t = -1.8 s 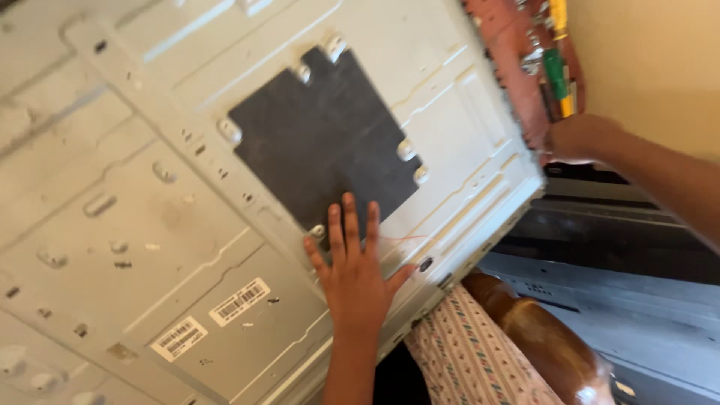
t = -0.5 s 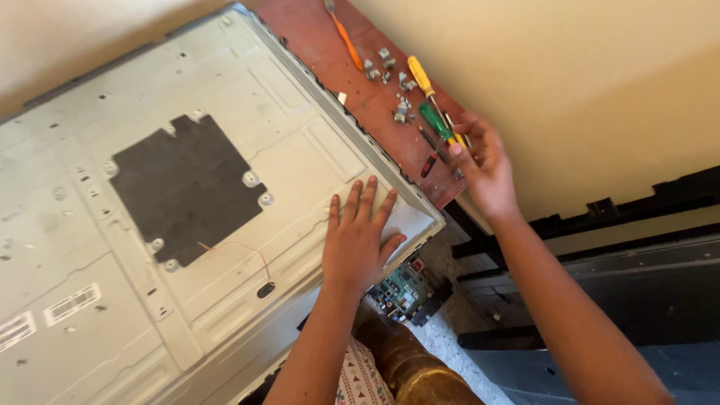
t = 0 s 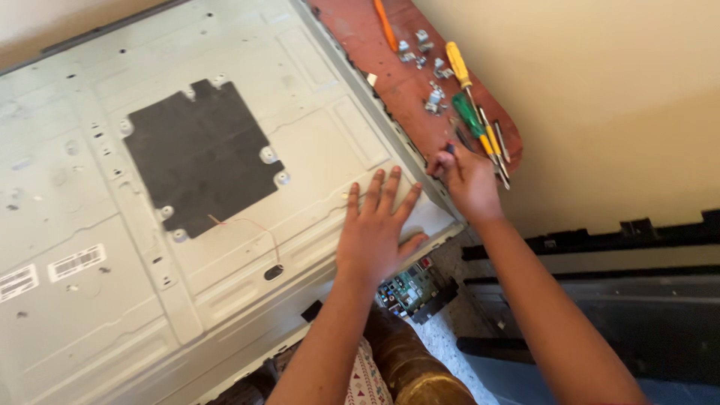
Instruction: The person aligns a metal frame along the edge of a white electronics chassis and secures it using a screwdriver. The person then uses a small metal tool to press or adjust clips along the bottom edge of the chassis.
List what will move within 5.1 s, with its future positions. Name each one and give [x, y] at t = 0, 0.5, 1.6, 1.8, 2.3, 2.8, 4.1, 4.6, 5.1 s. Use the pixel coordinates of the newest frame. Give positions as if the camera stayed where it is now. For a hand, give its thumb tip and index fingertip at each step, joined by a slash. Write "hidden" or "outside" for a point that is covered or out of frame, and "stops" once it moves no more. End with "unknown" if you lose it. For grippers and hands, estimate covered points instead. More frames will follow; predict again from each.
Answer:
small metal screwdriver: [446, 155] [487, 158] [500, 182] [503, 184] [498, 182] [491, 181] [498, 188] [504, 209] [499, 211]
left hand: [427, 237]/[417, 181] [433, 234]/[423, 180] [428, 235]/[417, 182] [428, 234]/[418, 181] [428, 271]/[439, 244] [397, 274]/[419, 278] [406, 255]/[429, 257] [408, 253]/[425, 255] [413, 255]/[429, 257]
right hand: [441, 154]/[436, 164] [479, 162]/[470, 168] [483, 182]/[477, 177] [486, 182]/[480, 178] [483, 182]/[477, 178] [476, 182]/[471, 182] [482, 182]/[479, 183] [499, 206]/[496, 204] [485, 213]/[482, 211]

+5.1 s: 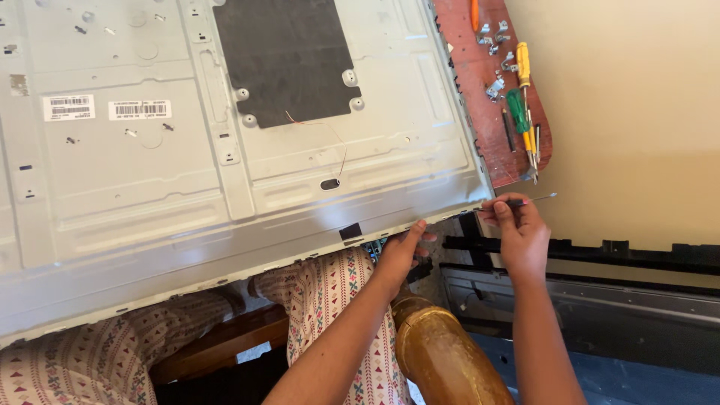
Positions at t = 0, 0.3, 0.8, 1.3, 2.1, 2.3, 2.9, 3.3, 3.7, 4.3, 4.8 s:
small metal screwdriver: [516, 202] [502, 206] [501, 204] [495, 201] [461, 193] [443, 198] [431, 215] [451, 201] [446, 202] [421, 182] [445, 188]
left hand: [420, 223]/[429, 231] [421, 222]/[429, 230] [427, 224]/[432, 229] [426, 227]/[432, 230] [376, 253]/[384, 232] [374, 254]/[382, 231] [375, 261]/[383, 230] [365, 261]/[361, 237] [302, 271]/[300, 255] [268, 292]/[269, 279] [273, 284]/[274, 271]
right hand: [499, 203]/[495, 201] [489, 205]/[485, 202] [490, 205]/[489, 201] [486, 201]/[487, 202] [443, 203]/[457, 189] [427, 206]/[434, 199] [420, 218]/[421, 215] [437, 200]/[442, 199] [428, 206]/[430, 195] [436, 203]/[438, 201] [434, 197]/[446, 205]

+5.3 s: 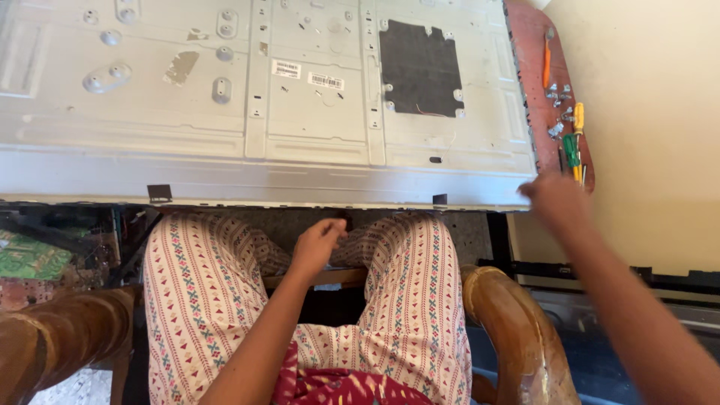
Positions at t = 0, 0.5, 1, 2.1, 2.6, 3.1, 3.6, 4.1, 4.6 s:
small metal screwdriver: [472, 206] [446, 207] [444, 210] [444, 210] [419, 188] [445, 201] [438, 195] [433, 203] [415, 204]
left hand: [343, 221]/[344, 222] [341, 233]/[344, 231] [339, 239]/[340, 238] [338, 239]/[339, 239] [351, 236]/[350, 234] [353, 215]/[356, 217] [329, 192]/[336, 204] [335, 200]/[341, 215] [329, 203]/[336, 212]
right hand: [524, 194]/[518, 190] [450, 212]/[442, 207] [449, 213]/[440, 210] [448, 211]/[440, 208] [434, 204]/[433, 206] [443, 205]/[440, 203] [444, 197]/[446, 200] [450, 211]/[447, 212] [392, 184]/[377, 177]

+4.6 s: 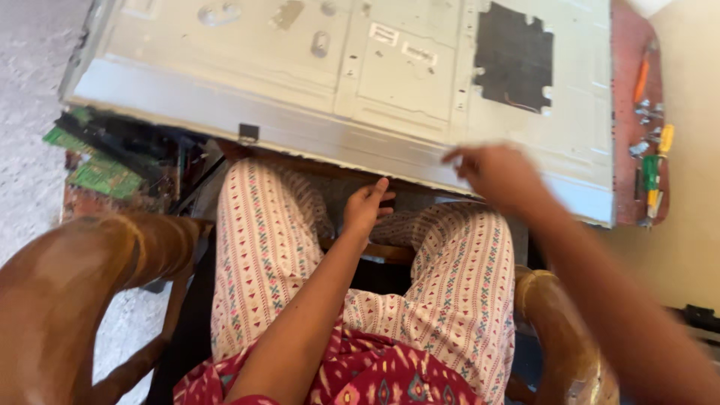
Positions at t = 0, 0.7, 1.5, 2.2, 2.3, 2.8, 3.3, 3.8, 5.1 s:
small metal screwdriver: [471, 195] [445, 191] [446, 186] [447, 183] [445, 189] [437, 186] [427, 182] hidden [425, 178]
left hand: [387, 177]/[389, 188] [373, 188]/[377, 190] [385, 187]/[388, 188] [388, 180]/[392, 184] [387, 180]/[390, 184] [380, 167]/[378, 179] [382, 170]/[380, 183] [380, 172]/[379, 183] [366, 164]/[365, 166]
right hand: [462, 169]/[447, 160] [450, 194]/[443, 188] [428, 176]/[427, 179] [445, 183]/[442, 184] [449, 188]/[445, 189] [475, 155]/[466, 152] [430, 183]/[427, 180] [421, 174]/[420, 176] [431, 173]/[429, 175]

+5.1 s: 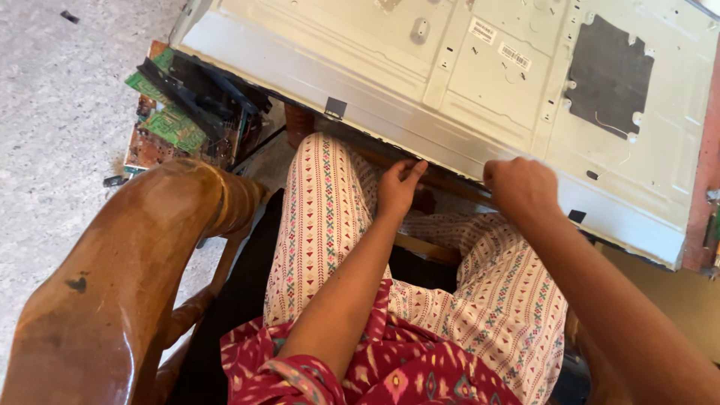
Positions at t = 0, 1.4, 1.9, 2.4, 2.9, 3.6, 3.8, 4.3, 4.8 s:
small metal screwdriver: [485, 183] [465, 173] [458, 169] [447, 175] [462, 173] [420, 150] [419, 149] hidden hidden
left hand: [427, 159]/[423, 161] [417, 159]/[422, 165] [415, 158]/[423, 166] [403, 150]/[397, 158] [405, 147]/[400, 155] [383, 146]/[396, 149] [383, 147]/[396, 148] [370, 132]/[368, 132] [385, 130]/[366, 134]
right hand: [493, 180]/[489, 181] [464, 176]/[463, 172] [461, 170]/[460, 169] [452, 171]/[453, 170] [464, 170]/[467, 169] [419, 150]/[421, 148] [418, 152]/[420, 149] [405, 149]/[410, 147] [395, 152]/[402, 151]

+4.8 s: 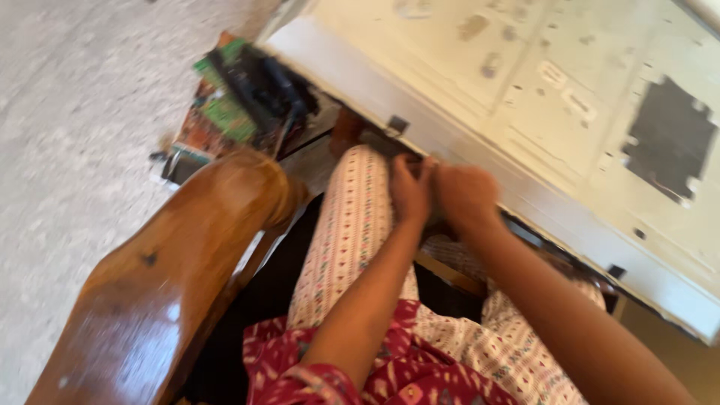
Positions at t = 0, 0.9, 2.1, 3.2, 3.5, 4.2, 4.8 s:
small metal screwdriver: hidden [586, 270] [558, 266] [597, 283] [591, 290] [588, 287] [566, 270]
left hand: [433, 152]/[412, 152] [421, 172]/[417, 181] [439, 221]/[435, 223] [518, 233]/[504, 236] [507, 233]/[496, 239] [507, 232]/[496, 237] [519, 229]/[504, 237]
right hand: [439, 175]/[445, 175] [576, 268]/[578, 259] [559, 269]/[556, 263] [604, 290]/[604, 284] [599, 299]/[600, 296] [598, 298]/[597, 294] [589, 275]/[585, 274]

